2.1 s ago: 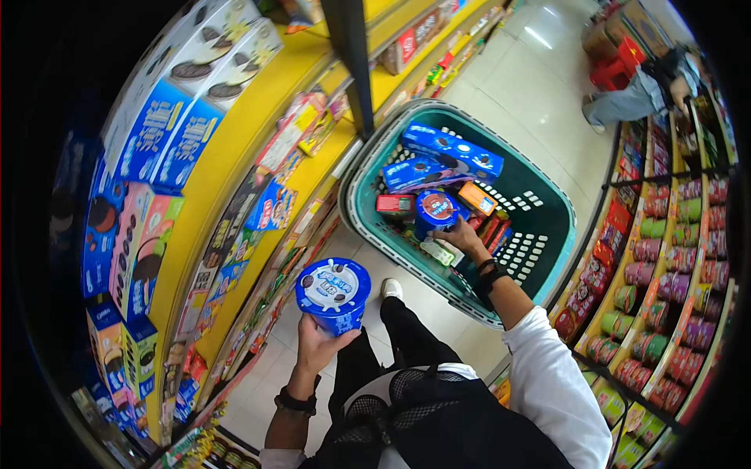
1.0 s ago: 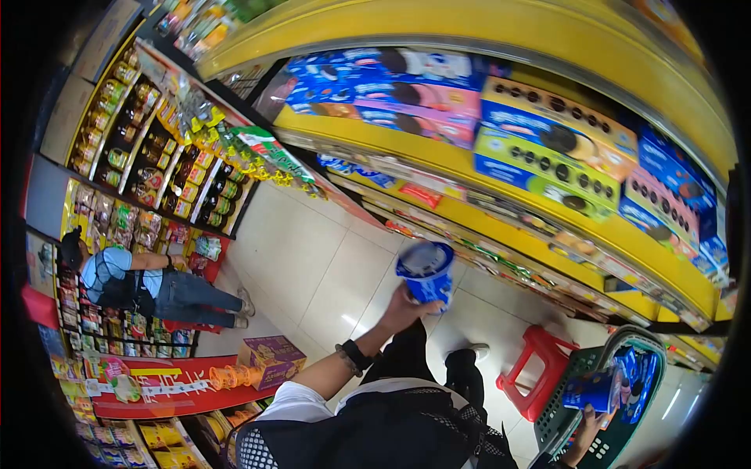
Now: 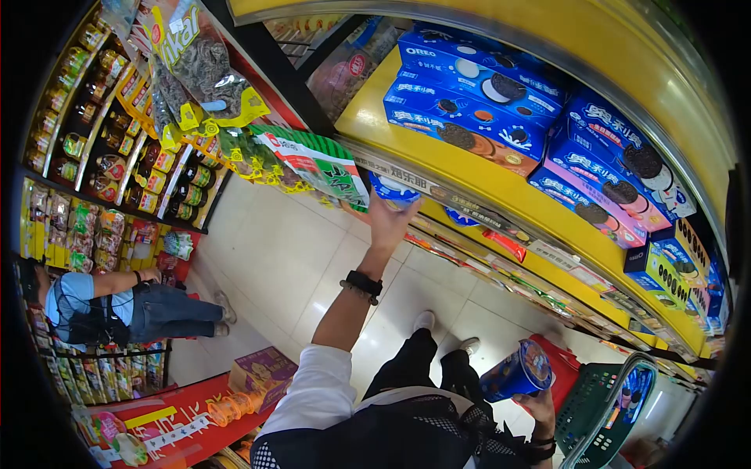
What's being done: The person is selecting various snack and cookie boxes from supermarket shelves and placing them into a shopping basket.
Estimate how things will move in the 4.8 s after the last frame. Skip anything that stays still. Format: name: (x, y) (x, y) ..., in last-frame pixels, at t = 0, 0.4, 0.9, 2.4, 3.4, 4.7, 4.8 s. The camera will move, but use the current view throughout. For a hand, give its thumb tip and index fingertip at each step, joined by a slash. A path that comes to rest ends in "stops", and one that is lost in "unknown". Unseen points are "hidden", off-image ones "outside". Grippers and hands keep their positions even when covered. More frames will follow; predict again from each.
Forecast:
blue Oreo cup with brown lid: (518, 372) (517, 367) (512, 361) (504, 356) (514, 337) (488, 338) (488, 337)
left hand: (420, 202)/(398, 177) (415, 184)/(389, 164) (415, 185)/(388, 166) (456, 240)/(427, 209) (455, 237)/(438, 212) (460, 228)/(447, 207) (435, 218)/(413, 200)
right hand: (513, 399)/(526, 364) (513, 394)/(525, 358) (509, 388)/(520, 353) (500, 383)/(513, 346) (511, 363)/(524, 330) (493, 363)/(496, 326) (492, 363)/(496, 325)

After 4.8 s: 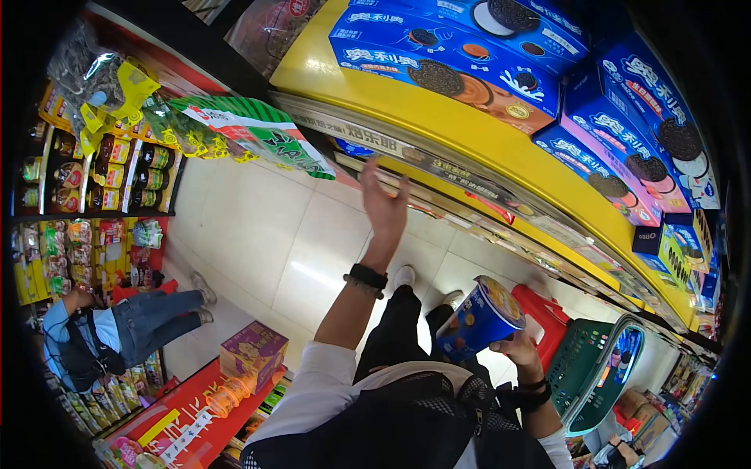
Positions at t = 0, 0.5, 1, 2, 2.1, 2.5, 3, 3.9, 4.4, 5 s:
blue Oreo cup with brown lid: (480, 319) (472, 317) (470, 319) (474, 322) (475, 319) (461, 279) (409, 171) hidden hidden hidden
left hand: (409, 179)/(380, 159) (383, 147)/(353, 135) (368, 141)/(351, 132) (472, 194)/(464, 170) (468, 197)/(457, 169) (451, 320)/(445, 260) (427, 187)/(400, 155) (422, 182)/(398, 159) (475, 191)/(463, 178) (438, 244)/(434, 219)
right hand: (486, 350)/(488, 304) (478, 348)/(480, 302) (475, 348)/(480, 303) (478, 351)/(484, 307) (478, 348)/(485, 304) (451, 316)/(464, 278) (457, 309)/(453, 298) (455, 321)/(452, 314) (460, 326)/(457, 319) (503, 348)/(497, 343)

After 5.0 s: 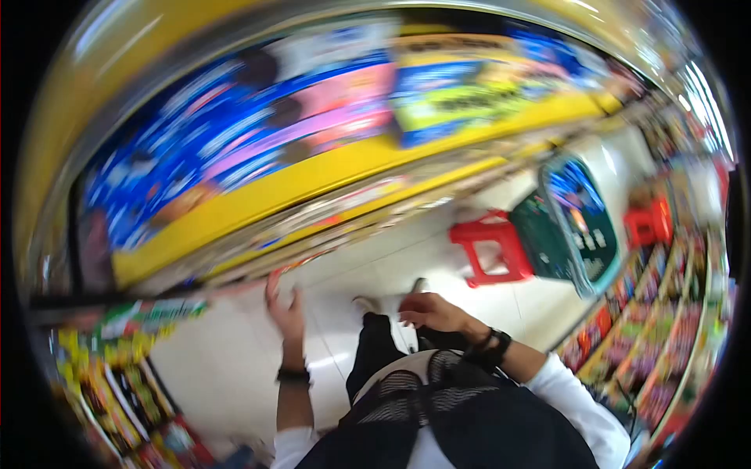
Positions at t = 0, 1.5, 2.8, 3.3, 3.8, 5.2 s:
long blue Oreo box: (582, 185) (616, 175) (630, 191) (631, 188) (594, 202) (617, 194)
pink and blue Oreo box: hidden (635, 169) (635, 169) (635, 169) (635, 169) (616, 210)
left hand: (297, 287)/(276, 275) (510, 227)/(503, 224) (580, 201)/(569, 203) (580, 208)/(570, 205) (564, 206)/(554, 202) (554, 227)/(540, 224)
right hand: (405, 315)/(401, 314) (594, 203)/(597, 197) (611, 212)/(599, 213) (607, 218)/(597, 216) (605, 201)/(606, 195) (605, 229)/(595, 221)

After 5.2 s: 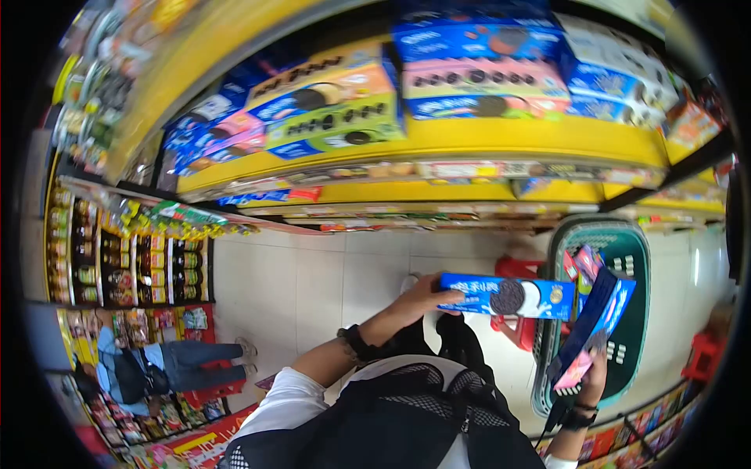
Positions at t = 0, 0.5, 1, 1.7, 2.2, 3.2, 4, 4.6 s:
long blue Oreo box: (507, 297) (392, 295) (338, 281) (235, 204) (225, 211) (170, 171) hidden hidden
pink and blue Oreo box: (593, 331) (437, 321) (356, 302) (371, 288) (348, 282) (238, 251) (225, 242) (226, 237)
left hand: (459, 293)/(464, 283) (352, 293)/(369, 274) (300, 278)/(320, 264) (202, 228)/(216, 205) (194, 235)/(203, 214) (153, 189)/(149, 172) (170, 168)/(166, 158) (169, 169)/(163, 157)
right hand: (593, 348)/(593, 328) (489, 353)/(498, 331) (420, 346)/(441, 312) (433, 323)/(445, 299) (416, 307)/(425, 287) (311, 280)/(318, 268) (294, 276)/(305, 266) (293, 270)/(305, 262)

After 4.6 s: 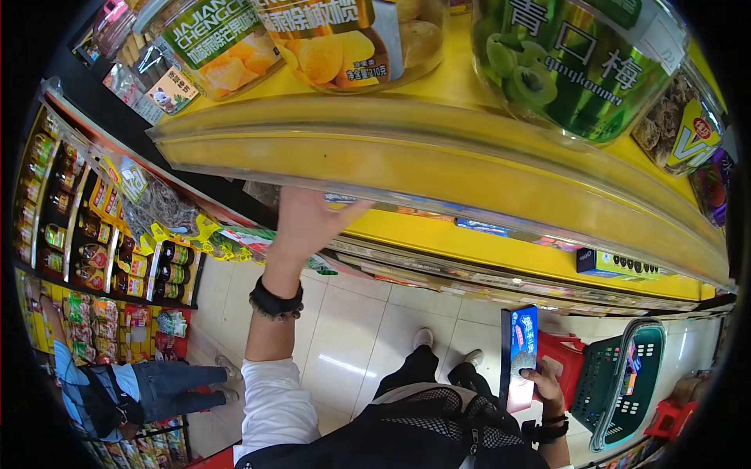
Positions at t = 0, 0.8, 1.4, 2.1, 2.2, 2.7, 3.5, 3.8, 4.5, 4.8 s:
pink and blue Oreo box: (519, 358) (526, 356) (549, 381) (590, 396) (593, 389) (603, 368) (642, 368) (626, 366) (571, 340) (539, 329)
small orange snack box: (630, 384) (630, 384) (630, 384) (630, 384) (630, 384) (628, 385) (644, 390) (650, 378) (583, 366) (570, 358)
left hand: (359, 195)/(344, 161) (431, 296)/(435, 259) (554, 367)/(559, 340) (577, 390)/(570, 376) (580, 383)/(572, 371) (591, 363)/(584, 354) (628, 379)/(619, 362) (607, 383)/(601, 358) (520, 386)/(525, 338) (483, 380)/(482, 325)
right hand: (522, 374)/(517, 361) (531, 375)/(534, 360) (557, 409)/(557, 388) (625, 389)/(616, 388) (630, 390)/(622, 389) (630, 396)/(632, 399) (653, 392)/(654, 388) (666, 388)/(666, 379) (606, 382)/(605, 366) (598, 374)/(596, 352)

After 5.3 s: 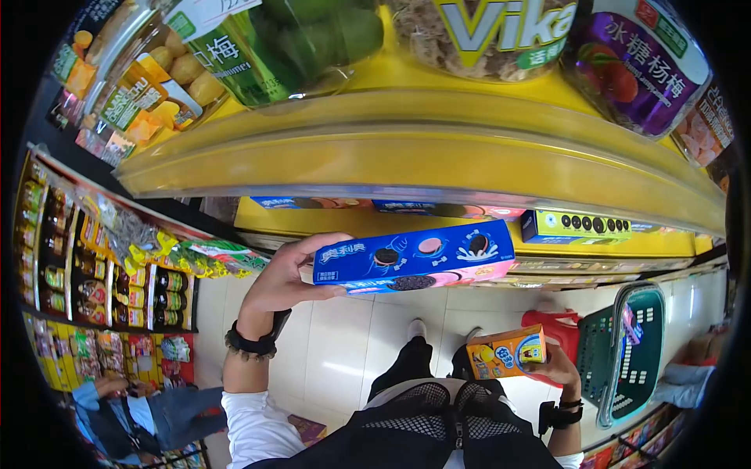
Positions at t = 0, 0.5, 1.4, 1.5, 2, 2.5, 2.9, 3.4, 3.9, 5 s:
pink and blue Oreo box: (413, 258) (432, 238) (452, 245) (451, 244) (450, 238) (447, 227) stops
small orange snack box: (507, 353) (493, 359) (492, 359) (491, 358) (487, 358) (488, 355) (510, 346) (505, 348) (488, 354) (536, 363)
left hand: (344, 296)/(348, 241) (370, 262)/(374, 213) (385, 243)/(374, 213) (382, 241)/(371, 212) (384, 242)/(378, 211) (483, 462)/(500, 467) outside outside outside (471, 252)/(461, 223)
right hand: (524, 371)/(527, 354) (508, 378)/(513, 360) (509, 375)/(516, 358) (508, 375)/(515, 358) (503, 376)/(509, 358) (498, 373)/(502, 357) (502, 372)/(502, 358) (504, 371)/(503, 356) (499, 372)/(504, 356) (562, 376)/(562, 360)

